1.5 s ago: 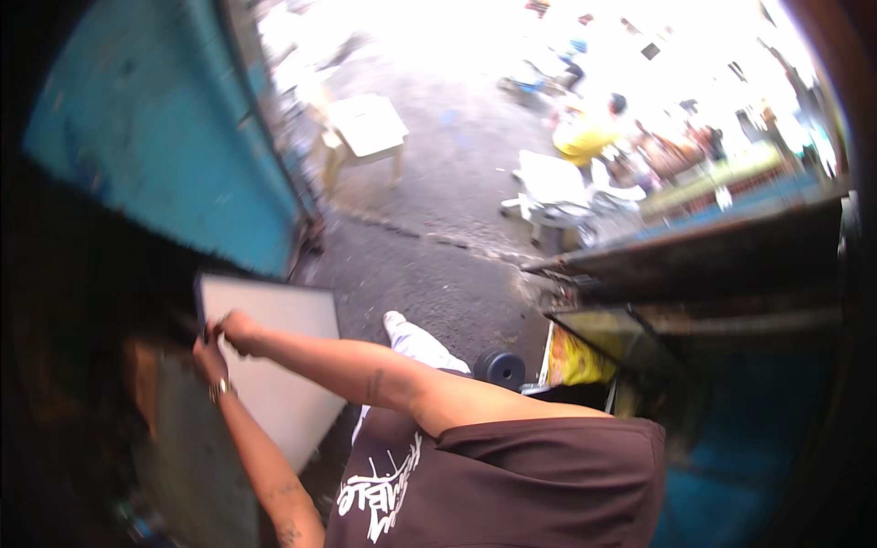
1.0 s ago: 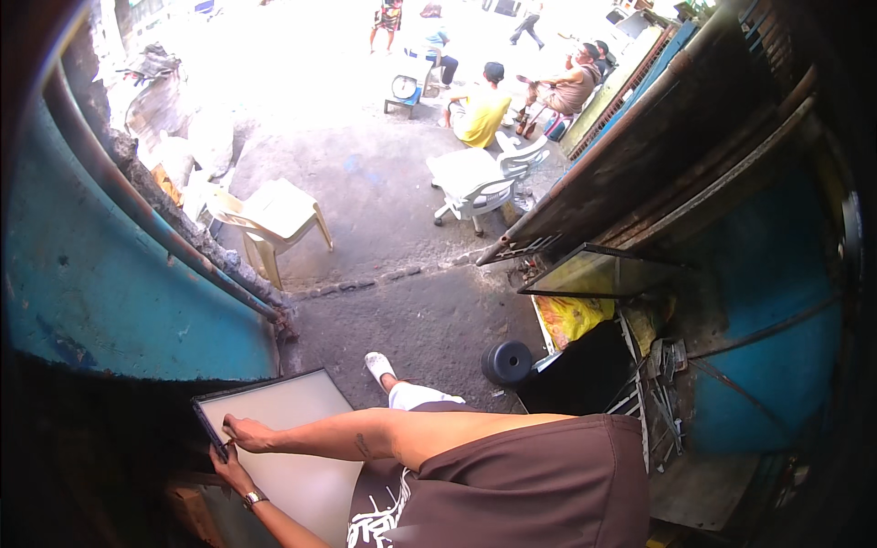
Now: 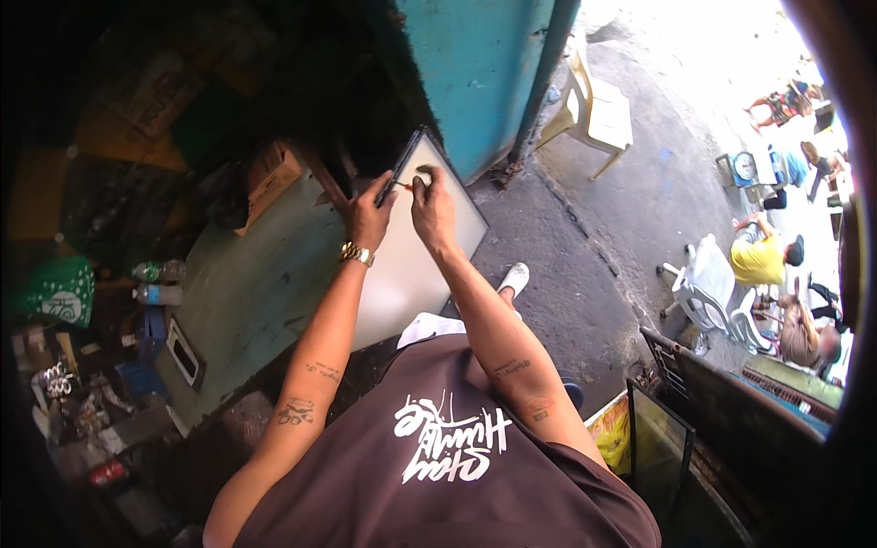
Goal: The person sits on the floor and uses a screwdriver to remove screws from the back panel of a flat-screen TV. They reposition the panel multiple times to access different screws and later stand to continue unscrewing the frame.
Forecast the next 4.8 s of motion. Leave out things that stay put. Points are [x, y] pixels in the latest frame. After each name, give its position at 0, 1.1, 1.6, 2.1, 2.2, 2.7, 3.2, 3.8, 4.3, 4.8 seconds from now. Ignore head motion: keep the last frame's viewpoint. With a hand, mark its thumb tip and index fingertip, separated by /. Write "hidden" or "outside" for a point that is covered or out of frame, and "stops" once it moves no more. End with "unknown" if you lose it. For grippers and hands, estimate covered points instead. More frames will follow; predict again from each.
flat-screen TV panel with black frame: [414, 247] [417, 257] [419, 259] [401, 262] [397, 262] [407, 254] [408, 249] [416, 247] [414, 263] [418, 264]
small screwdriver: [412, 185] [412, 183] [429, 169] [435, 246] [400, 260] [363, 267] [363, 267] [373, 259] [358, 264] [362, 249]
left hand: [396, 195]/[390, 172] [388, 195]/[387, 180] [392, 197]/[383, 172] [351, 285]/[331, 252] [350, 286]/[331, 258] [356, 263]/[349, 253] [360, 262]/[350, 255] [363, 267]/[351, 246] [340, 286]/[322, 264] [344, 280]/[329, 266]
right hand: [414, 182]/[423, 170] [416, 177]/[424, 169] [431, 174]/[431, 166] [435, 252]/[434, 244] [403, 266]/[401, 257] [365, 277]/[365, 267] [367, 273]/[364, 271] [371, 271]/[374, 252] [358, 266]/[368, 248] [363, 255]/[374, 237]

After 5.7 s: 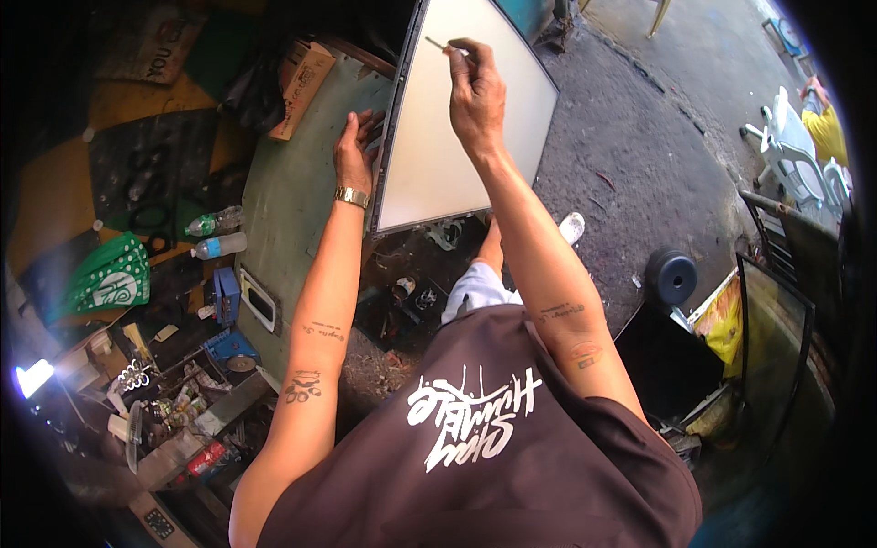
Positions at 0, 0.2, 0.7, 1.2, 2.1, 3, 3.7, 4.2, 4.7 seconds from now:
flat-screen TV panel with black frame: [459, 130] [447, 133] [446, 128] [463, 121] [466, 100] [468, 99] [466, 95] stops
small screwdriver: [447, 49] [405, 76] [428, 80] [418, 82] [423, 80] [441, 80] [440, 84] [459, 65] [429, 88]
left hand: [352, 115]/[371, 114] [350, 135]/[364, 132] [394, 117]/[381, 105] [418, 82]/[405, 83] [420, 83]/[408, 84] [430, 88]/[427, 86] [416, 82]/[419, 72] stops
right hand: [448, 58]/[450, 46] [419, 83]/[413, 56] [431, 82]/[432, 74] [424, 88]/[425, 82] [427, 87]/[422, 80] [439, 64]/[451, 59] [438, 72]/[451, 65] [442, 79]/[443, 74] [424, 86]/[436, 90]

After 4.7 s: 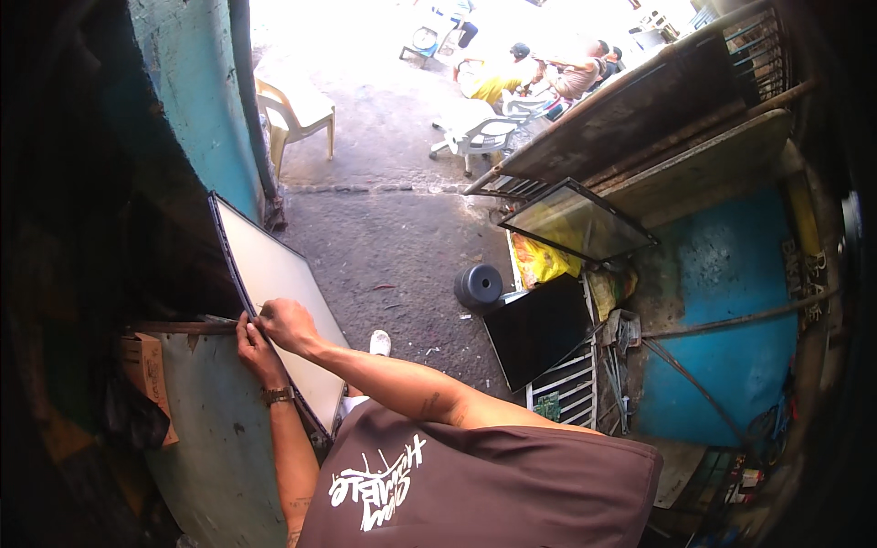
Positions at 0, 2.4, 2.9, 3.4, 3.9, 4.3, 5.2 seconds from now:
flat-screen TV panel with black frame: [281, 304] [288, 316] [278, 324] [279, 329] [287, 317] [285, 318] [296, 317]
small screwdriver: [260, 319] hidden [702, 141] [508, 161] [508, 172] [503, 185] [363, 270]
left hand: [247, 324]/[245, 312] [215, 355]/[205, 359] [222, 372]/[217, 383] [220, 390]/[197, 400] [255, 419]/[253, 436] [254, 417]/[243, 415] [295, 393]/[264, 415]

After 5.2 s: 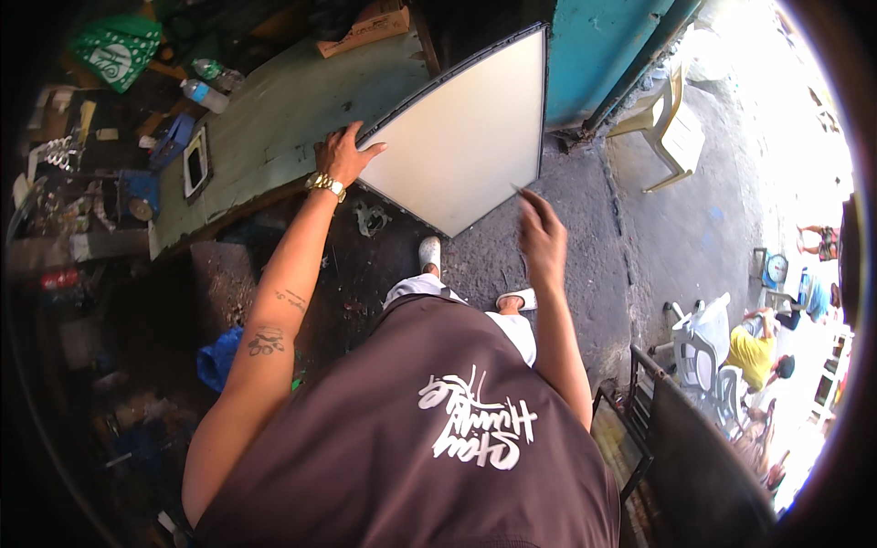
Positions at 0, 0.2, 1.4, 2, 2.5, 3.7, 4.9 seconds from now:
flat-screen TV panel with black frame: [463, 144] [467, 138] [477, 141] [478, 146] [478, 141] [485, 128] [474, 142]
small screwdriver: [521, 193] [415, 145] [394, 145] [381, 145] [398, 147] [417, 155] hidden
left hand: [384, 147]/[358, 123] [396, 140]/[370, 126] [395, 142]/[381, 144] [383, 144]/[380, 136] [363, 161]/[374, 145] [395, 148]/[397, 134] [327, 178]/[330, 176]
right hand: [526, 206]/[523, 195] [416, 154]/[416, 146] [392, 155]/[393, 145] [381, 144]/[381, 148] [399, 157]/[408, 144] [424, 151]/[430, 151] [449, 223]/[455, 218]

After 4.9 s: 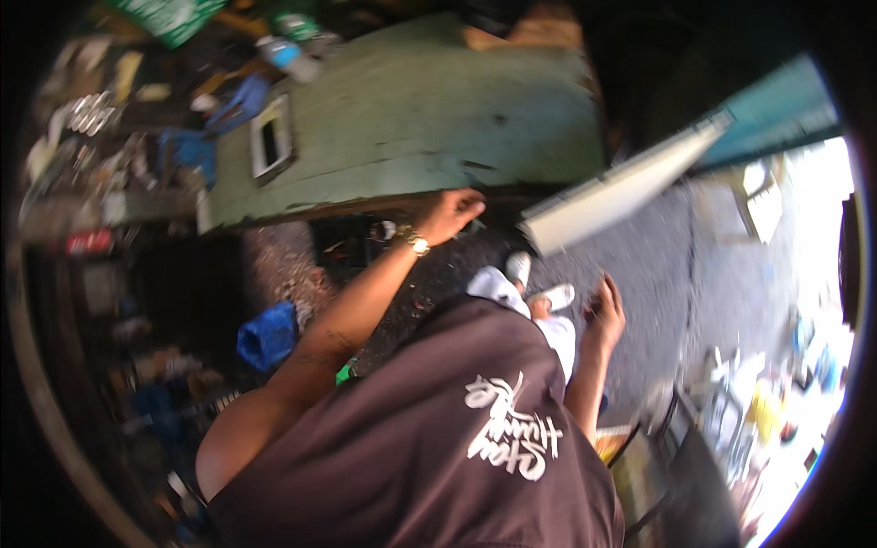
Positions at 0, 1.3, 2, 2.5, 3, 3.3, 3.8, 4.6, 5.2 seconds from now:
small screwdriver: hidden [576, 401] [640, 426] [718, 417] hidden hidden hidden hidden hidden
smartphone with blue back: [271, 140] hidden [477, 98] [765, 402] [803, 400] [808, 409] hidden hidden hidden
left hand: [482, 207]/[478, 200] [385, 87]/[374, 77] [529, 129]/[515, 80] [745, 398]/[751, 370] [785, 392]/[784, 376] [799, 394]/[794, 385] [710, 318]/[701, 304] [802, 368]/[795, 361] unknown
right hand: [603, 284]/[603, 275] [559, 407]/[565, 407] [644, 429]/[642, 425] [721, 423]/[722, 403] [781, 401]/[779, 392] [789, 409]/[791, 395] unknown

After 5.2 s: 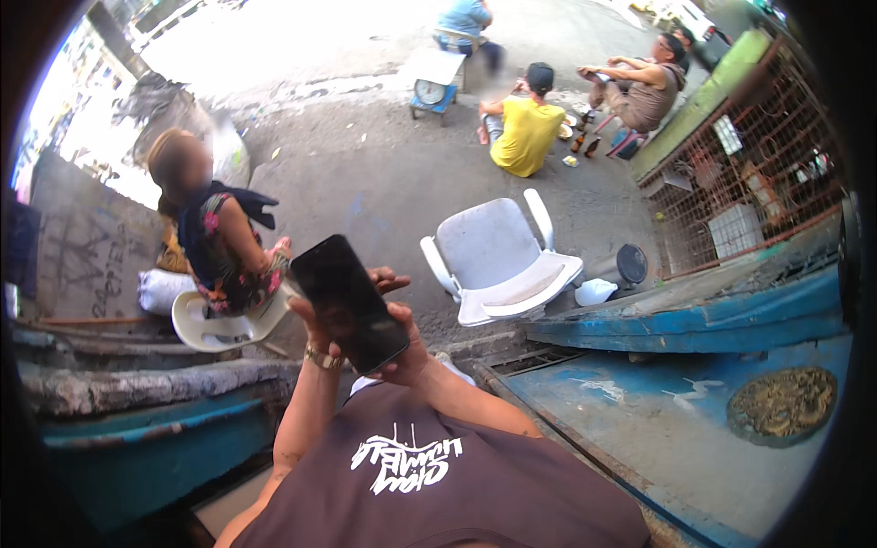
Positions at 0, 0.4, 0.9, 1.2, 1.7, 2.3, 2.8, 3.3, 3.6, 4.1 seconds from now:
smartphone with blue back: [348, 303] [336, 279] [304, 296] [310, 304] [318, 309] [340, 370] [331, 381] [290, 400] [277, 437] [275, 462]
left hand: [282, 306]/[372, 268] [263, 270]/[372, 243] [236, 288]/[326, 243] [244, 294]/[326, 250] [256, 299]/[331, 255] [294, 352]/[341, 327] [284, 364]/[343, 340] [245, 404]/[276, 359] [237, 451]/[268, 402] [234, 474]/[253, 423]
right hand: [393, 301]/[343, 313] [400, 288]/[350, 318] [374, 298]/[366, 300] [369, 313]/[367, 287] [353, 347]/[342, 322] [345, 343]/[340, 322] [349, 345]/[344, 328] [338, 345]/[339, 352] [314, 417]/[309, 433] [305, 448]/[305, 464]

